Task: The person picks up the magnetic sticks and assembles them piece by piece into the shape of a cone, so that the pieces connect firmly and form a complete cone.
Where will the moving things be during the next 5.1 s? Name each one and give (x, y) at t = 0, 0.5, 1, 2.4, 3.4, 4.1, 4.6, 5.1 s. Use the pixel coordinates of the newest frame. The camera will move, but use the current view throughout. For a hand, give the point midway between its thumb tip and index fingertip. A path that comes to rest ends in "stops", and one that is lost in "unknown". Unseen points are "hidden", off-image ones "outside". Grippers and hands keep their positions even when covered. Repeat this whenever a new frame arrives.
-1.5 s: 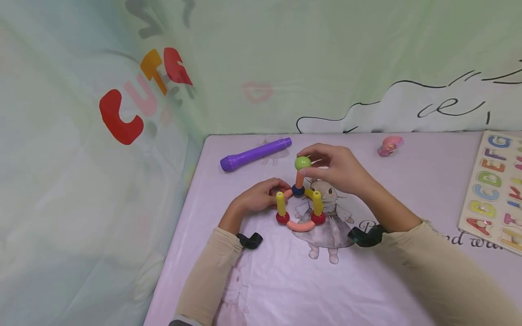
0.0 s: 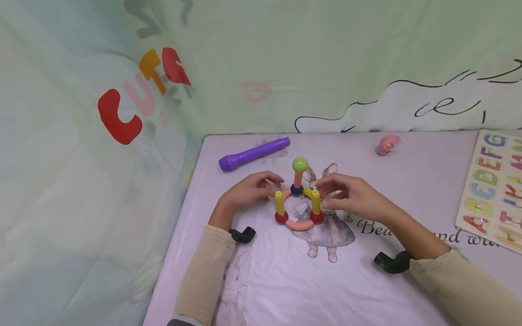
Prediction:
green magnetic ball: (300, 165) (300, 165) (298, 169) (300, 188) (293, 190) (294, 188) (301, 191) (300, 191)
left hand: (290, 189) (294, 203) (297, 204) (301, 205) (301, 209) (302, 201) (311, 192) (313, 196)
right hand: (329, 195) (321, 189) (313, 189) (309, 189) (310, 194) (318, 207) stops

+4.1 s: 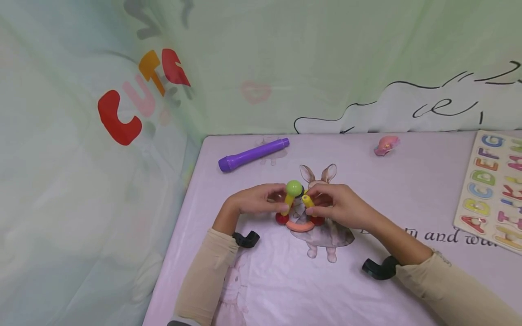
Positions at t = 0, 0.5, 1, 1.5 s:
left hand: (301, 202) (310, 192) (313, 197) (308, 190)
right hand: (317, 207) (316, 207) (316, 206) (326, 193)

